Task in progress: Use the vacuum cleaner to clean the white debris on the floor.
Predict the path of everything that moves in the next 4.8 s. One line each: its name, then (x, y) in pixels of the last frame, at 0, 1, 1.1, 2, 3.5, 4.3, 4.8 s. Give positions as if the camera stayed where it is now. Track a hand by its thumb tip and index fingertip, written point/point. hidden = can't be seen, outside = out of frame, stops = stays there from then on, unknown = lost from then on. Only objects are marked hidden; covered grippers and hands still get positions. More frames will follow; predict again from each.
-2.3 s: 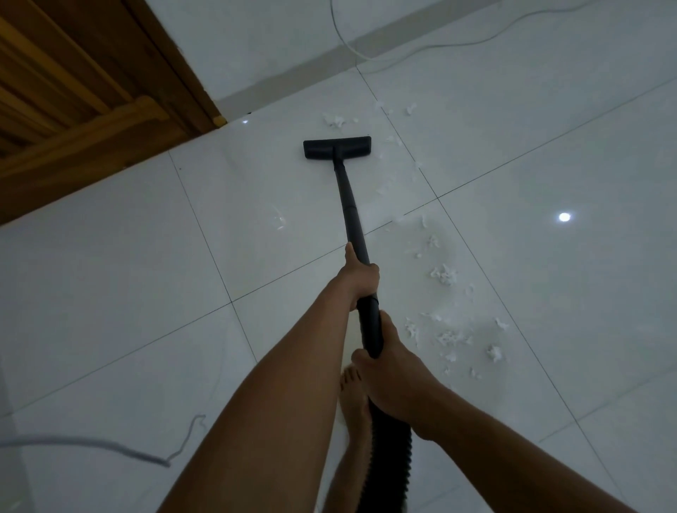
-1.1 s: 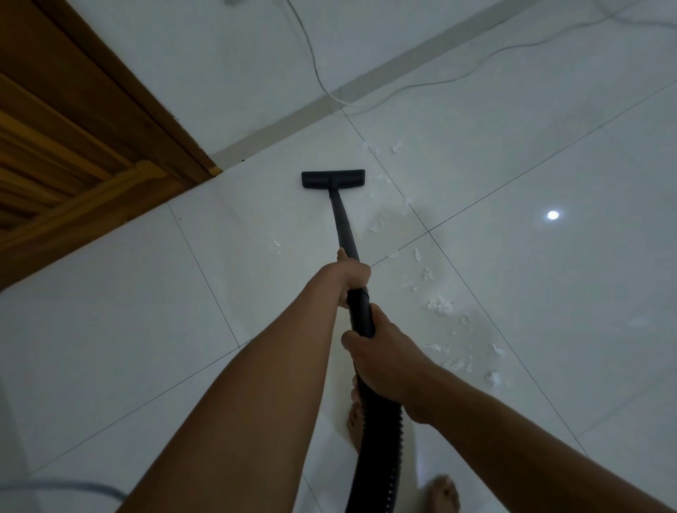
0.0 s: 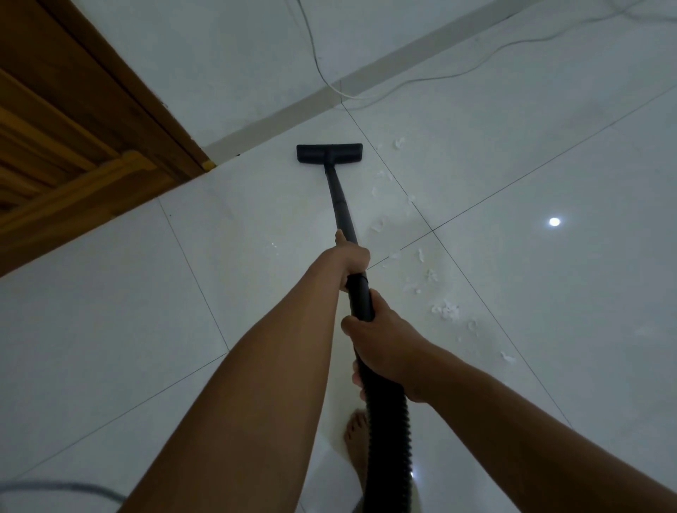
black vacuum wand with hose and floor nozzle: (348, 233) outside outside outside outside outside outside
left hand: (360, 259)/(338, 232) outside/(410, 485) outside outside outside outside outside
right hand: (348, 323)/(352, 294) outside outside outside outside outside outside

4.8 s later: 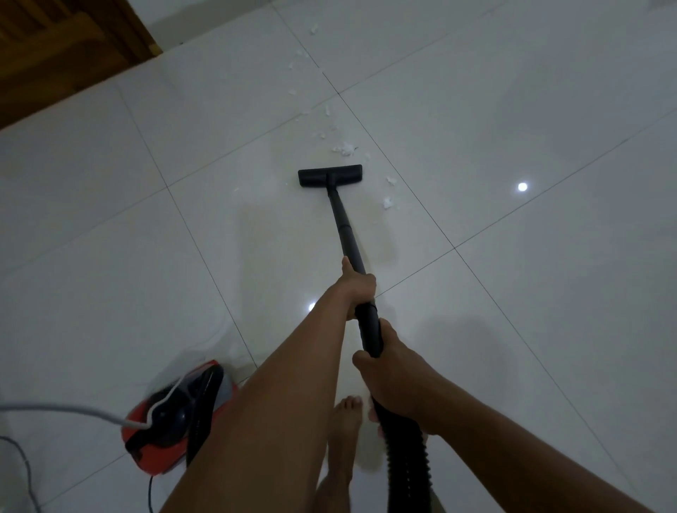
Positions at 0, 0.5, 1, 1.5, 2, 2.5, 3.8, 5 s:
black vacuum wand with hose and floor nozzle: (352, 254) (376, 244) (379, 256) (372, 249) (376, 338) (371, 465) (429, 365) (470, 261)
left hand: (368, 284)/(345, 257) (392, 273)/(361, 250) (396, 286)/(364, 262) (388, 276)/(356, 254) (389, 355)/(361, 325) (382, 466)/(363, 419) (435, 388)/(410, 343) (472, 289)/(442, 263)
right hand: (354, 355)/(369, 320) (397, 342)/(402, 304) (409, 358)/(409, 317) (399, 343)/(403, 306) (397, 472)/(402, 413) outside (440, 510)/(440, 461) (509, 360)/(497, 324)

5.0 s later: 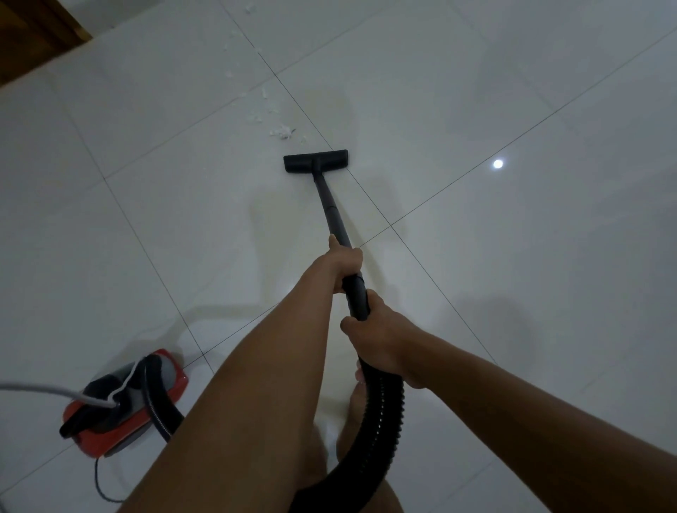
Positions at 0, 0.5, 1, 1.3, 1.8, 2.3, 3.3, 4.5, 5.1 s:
black vacuum wand with hose and floor nozzle: (340, 234) (354, 241) (326, 186) (312, 158) (307, 141) (317, 140) (286, 130) (262, 69) (253, 50)
left hand: (354, 260)/(335, 238) (370, 269)/(346, 247) (342, 214)/(323, 199) (331, 189)/(308, 175) (327, 170)/(303, 159) (336, 173)/(311, 161) (311, 162)/(286, 155) (282, 105)/(269, 101) (276, 87)/(266, 90)
right hand: (344, 320)/(352, 290) (353, 332)/(368, 302) (331, 259)/(345, 231) (325, 228)/(335, 199) (325, 198)/(332, 175) (335, 193)/(340, 171) (298, 178)/(305, 158) (264, 107)/(267, 93) (250, 75)/(258, 69)

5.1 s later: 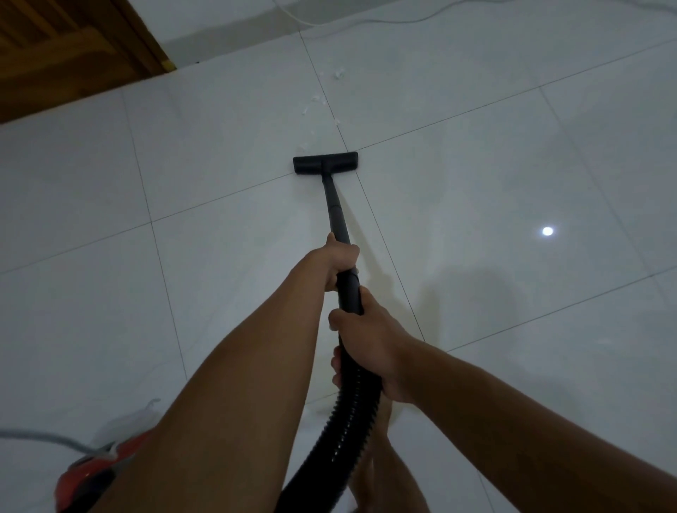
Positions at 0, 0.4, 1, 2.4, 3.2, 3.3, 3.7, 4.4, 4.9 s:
black vacuum wand with hose and floor nozzle: (340, 232) (316, 251) (252, 236) (284, 126) (288, 49) (288, 44) (271, 27) (263, 12) (263, 25)
left hand: (353, 257)/(340, 241) (334, 282)/(324, 266) (271, 265)/(264, 237) (297, 162)/(287, 143) (298, 90)/(290, 76) (299, 83)/(291, 70) (286, 73)/(281, 66) (278, 54)/(272, 44) (280, 69)/(271, 59)
right hand: (332, 321)/(342, 284) (297, 355)/(309, 316) (194, 324)/(230, 286) (249, 183)/(266, 166) (256, 82)/(278, 76) (257, 76)/(279, 70) (235, 42)/(261, 43) (233, 38)/(254, 36) (230, 51)/(250, 49)

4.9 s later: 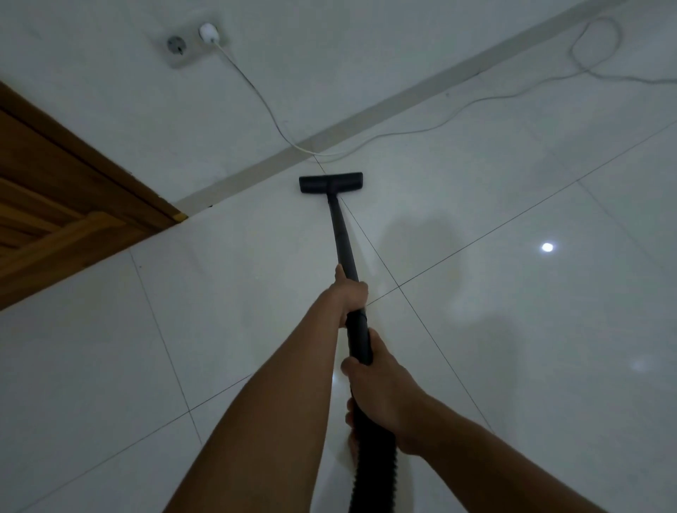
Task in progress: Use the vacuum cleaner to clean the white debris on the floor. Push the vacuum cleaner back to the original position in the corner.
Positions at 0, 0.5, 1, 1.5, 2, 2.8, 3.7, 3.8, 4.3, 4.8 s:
black vacuum wand with hose and floor nozzle: (346, 262) (372, 396) outside hidden hidden hidden outside outside outside outside
left hand: (361, 289)/(338, 265) (382, 409)/(364, 377) outside unknown
right hand: (347, 361)/(356, 325) outside/(382, 497) outside unknown

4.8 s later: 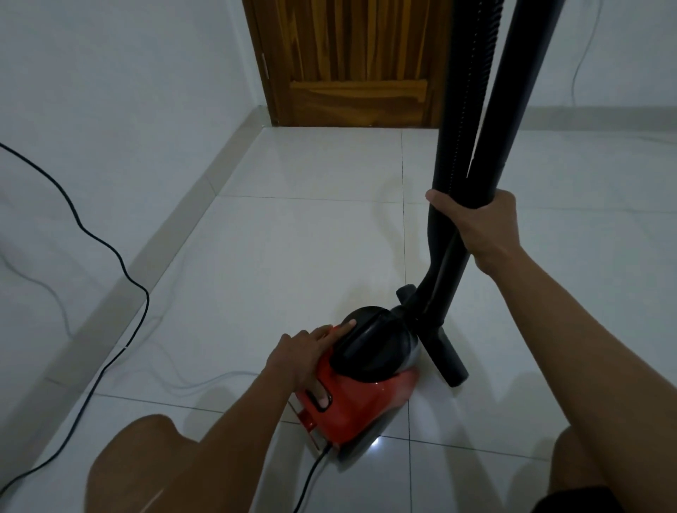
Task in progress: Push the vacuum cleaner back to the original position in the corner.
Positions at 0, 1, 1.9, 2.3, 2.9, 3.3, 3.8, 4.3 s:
black vacuum wand with hose and floor nozzle: (483, 178) (529, 187) hidden hidden outside outside outside outside
red and black canister vacuum cleaner: (360, 376) (368, 378) (436, 330) (464, 58) (332, 20) outside outside (244, 47)
left hand: (323, 406)/(353, 320) (412, 350)/(394, 351) (605, 167)/(517, 217) outside outside outside outside (252, 0)/(248, 7)
right hand: (429, 194)/(446, 194) (469, 197)/(486, 198) unknown

